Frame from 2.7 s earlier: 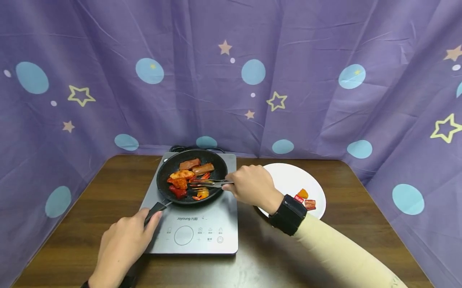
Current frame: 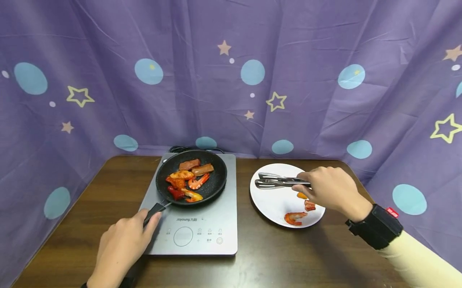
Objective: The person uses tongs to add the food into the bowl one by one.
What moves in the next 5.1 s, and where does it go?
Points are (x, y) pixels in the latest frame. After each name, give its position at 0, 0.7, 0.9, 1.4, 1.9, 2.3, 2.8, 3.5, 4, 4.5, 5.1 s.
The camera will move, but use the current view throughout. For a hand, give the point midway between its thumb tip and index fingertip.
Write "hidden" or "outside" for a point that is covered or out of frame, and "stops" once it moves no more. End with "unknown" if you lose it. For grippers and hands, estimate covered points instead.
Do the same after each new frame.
metal tongs: (283, 182) (320, 205) (320, 206) (315, 206) (312, 205) (303, 192) (264, 173) (231, 170) (226, 175) (223, 178) (223, 177)
red-orange shrimp: (295, 218) (295, 218) (292, 218) (287, 213) (284, 211) (274, 196) (233, 176) (205, 182) (204, 188) (201, 190) (200, 191)
right hand: (295, 188) (326, 209) (326, 209) (323, 210) (323, 210) (316, 198) (280, 180) (244, 173) (235, 175) (231, 177) (231, 178)

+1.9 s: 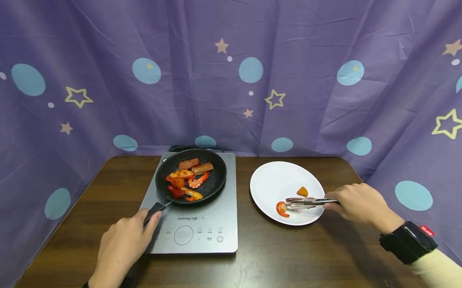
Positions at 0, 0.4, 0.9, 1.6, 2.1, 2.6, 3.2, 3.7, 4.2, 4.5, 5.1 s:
metal tongs: (312, 202) (303, 189) (264, 171) (231, 169) (226, 173) (222, 176) (222, 176) (235, 167) (280, 167) (301, 174) (321, 186)
red-orange shrimp: (284, 209) (273, 194) (232, 174) (205, 180) (204, 187) stops
right hand: (323, 207) (315, 195) (280, 178) (243, 171) (235, 174) (230, 176) (231, 177) (247, 169) (288, 170) (309, 176) (326, 190)

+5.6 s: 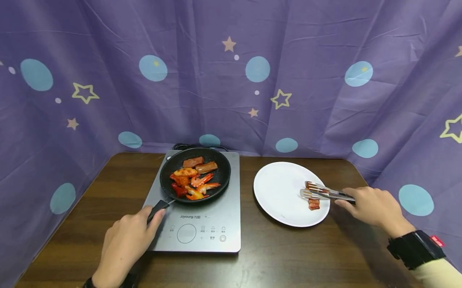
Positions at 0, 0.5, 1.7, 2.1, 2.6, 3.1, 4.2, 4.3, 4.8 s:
metal tongs: (327, 193) (325, 192) (293, 172) (280, 166) (258, 161) (240, 164) (229, 165) stops
orange food chunk: (307, 192) (306, 190) (273, 167) (261, 162) (238, 157) (223, 165) (218, 170) stops
right hand: (333, 198) (331, 198) (301, 177) (288, 171) (266, 164) (248, 166) (237, 167) stops

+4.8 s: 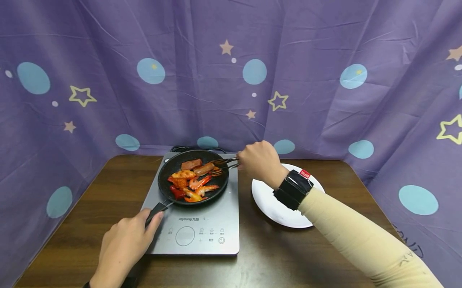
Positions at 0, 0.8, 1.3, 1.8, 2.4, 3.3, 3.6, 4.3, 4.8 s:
metal tongs: (227, 164) (280, 162) (322, 188) (335, 200) (331, 201) (281, 174) (254, 170) (233, 168) (228, 170)
small pork belly piece: (311, 205) (311, 205) (311, 205) (311, 205) (307, 201) (256, 173) (230, 171) (218, 175) (215, 178)
right hand: (237, 166) (289, 166) (330, 192) (343, 205) (340, 207) (290, 178) (267, 173) (244, 169) (237, 170)

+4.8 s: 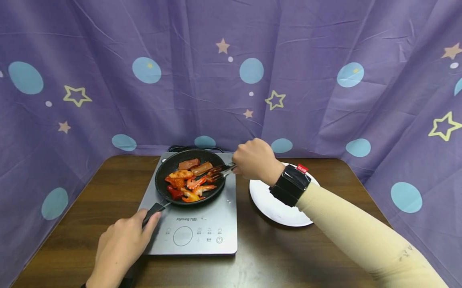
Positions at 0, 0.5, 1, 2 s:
metal tongs: (225, 170) (222, 171) (253, 165) (296, 192)
right hand: (234, 169) (232, 169) (263, 168) (301, 199)

